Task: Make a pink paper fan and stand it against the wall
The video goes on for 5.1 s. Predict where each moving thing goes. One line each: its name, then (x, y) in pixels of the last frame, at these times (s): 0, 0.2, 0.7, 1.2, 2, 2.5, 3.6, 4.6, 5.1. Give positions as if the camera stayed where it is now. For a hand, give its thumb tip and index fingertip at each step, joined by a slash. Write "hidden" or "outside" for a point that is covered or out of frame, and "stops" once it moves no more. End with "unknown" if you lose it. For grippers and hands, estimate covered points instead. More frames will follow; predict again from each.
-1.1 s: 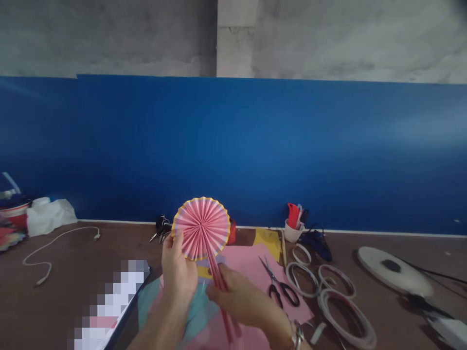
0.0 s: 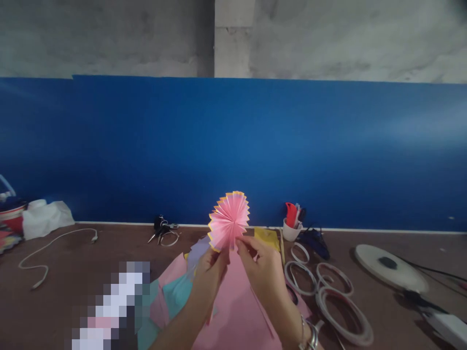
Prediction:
pink pleated paper fan: (230, 222) (241, 229) (248, 234) (253, 230) (281, 221) (297, 200) (251, 189) stops
left hand: (229, 246)/(225, 261) (235, 255)/(234, 266) (241, 262)/(243, 254) (241, 256)/(240, 268) (247, 266)/(246, 281) (240, 266)/(240, 281) (237, 275)/(231, 292) stops
right hand: (241, 242)/(234, 243) (243, 240)/(237, 247) (245, 243)/(246, 255) (257, 253)/(251, 249) (273, 231)/(273, 238) (292, 209)/(290, 213) (249, 200)/(250, 203) stops

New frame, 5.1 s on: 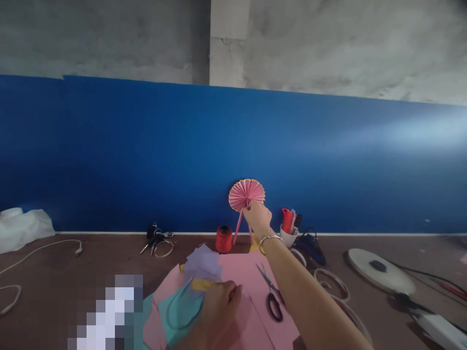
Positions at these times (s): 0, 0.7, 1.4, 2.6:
black-handled scissors: (272, 293) (272, 293) (287, 306) (301, 297)
pink paper sheet: (244, 329) (244, 329) outside outside
left hand: (237, 287)/(233, 307) (237, 284)/(235, 305) outside/(281, 345) (269, 320)/(263, 324)
right hand: (250, 209)/(249, 210) (258, 221)/(258, 222) (275, 296)/(277, 289) (301, 301)/(292, 292)

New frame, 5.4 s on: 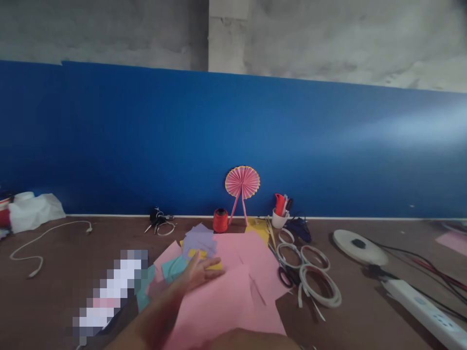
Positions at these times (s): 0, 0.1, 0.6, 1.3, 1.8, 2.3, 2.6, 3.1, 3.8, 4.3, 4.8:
pink paper sheet: (217, 304) (204, 303) (210, 308) (227, 280) (228, 277) (227, 276) (227, 276) (227, 276) (226, 274) (234, 270) (235, 271)
right hand: outside (229, 336)/(212, 327) (240, 272)/(243, 273) (257, 256)/(261, 262) (258, 256)/(265, 263) (259, 256)/(264, 262) (259, 255)/(264, 262) (260, 254)/(265, 262) (263, 248)/(262, 250) (243, 248)/(247, 262) (243, 245)/(259, 259)

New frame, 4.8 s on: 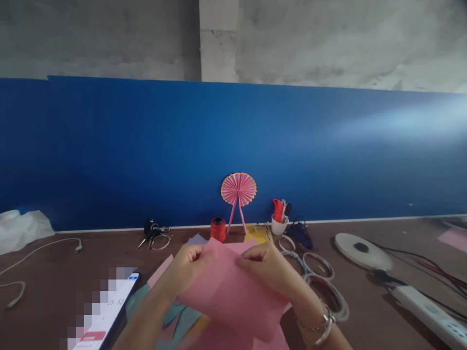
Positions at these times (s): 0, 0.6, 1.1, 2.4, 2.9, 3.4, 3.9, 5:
pink paper sheet: (232, 291) (234, 254) (237, 262) (235, 273) (237, 285) (234, 287) (235, 279) (254, 303)
left hand: (213, 254)/(215, 259) (223, 248)/(224, 246) (214, 240)/(220, 245) (209, 237)/(215, 240) (209, 236)/(215, 237) (201, 232)/(206, 229) (202, 234)/(208, 237) (235, 279)/(224, 291)
right hand: (240, 260)/(258, 274) (250, 233)/(247, 243) (250, 235)/(249, 245) (249, 236)/(261, 254) (249, 237)/(261, 254) (245, 240)/(260, 257) (248, 236)/(258, 254) (256, 244)/(256, 250)

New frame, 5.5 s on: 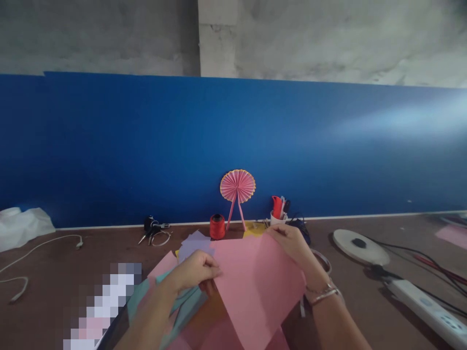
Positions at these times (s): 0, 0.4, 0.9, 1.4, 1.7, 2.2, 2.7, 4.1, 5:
black-handled scissors: hidden (294, 280) hidden hidden hidden hidden hidden (283, 274) (256, 245)
pink paper sheet: (257, 287) (244, 265) (229, 249) (232, 250) (231, 258) (231, 272) (221, 260) (200, 229) hidden
left hand: (226, 272)/(217, 282) (210, 236)/(210, 242) (210, 239)/(203, 226) (204, 233)/(205, 234) (204, 233)/(205, 236) (208, 236)/(209, 240) (203, 232)/(201, 238) (189, 230)/(190, 233) unknown
right hand: (268, 231)/(267, 236) (268, 227)/(265, 230) (242, 238)/(246, 254) (251, 230)/(245, 237) (256, 227)/(246, 235) (257, 224)/(246, 234) (248, 228)/(240, 239) (292, 281)/(283, 271) (266, 255)/(254, 247)

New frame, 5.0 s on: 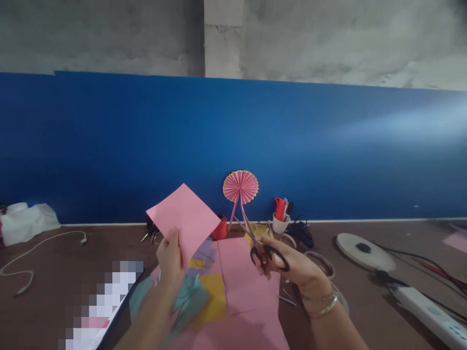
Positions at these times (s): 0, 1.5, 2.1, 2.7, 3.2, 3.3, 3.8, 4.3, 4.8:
black-handled scissors: (260, 247) (237, 247) (238, 248) (238, 251) (235, 249) (236, 248) (234, 244) (234, 245) (237, 241)
pink paper sheet: hidden (189, 220) (186, 218) (184, 217) (189, 219) (193, 221) (191, 220) (191, 220) (200, 226)
right hand: (269, 257)/(257, 248) (249, 253)/(235, 249) (246, 257)/(235, 252) (240, 259)/(233, 253) (237, 257)/(234, 254) (238, 253)/(236, 255) (238, 245)/(238, 249) (233, 248)/(239, 249) (238, 239)/(239, 247)

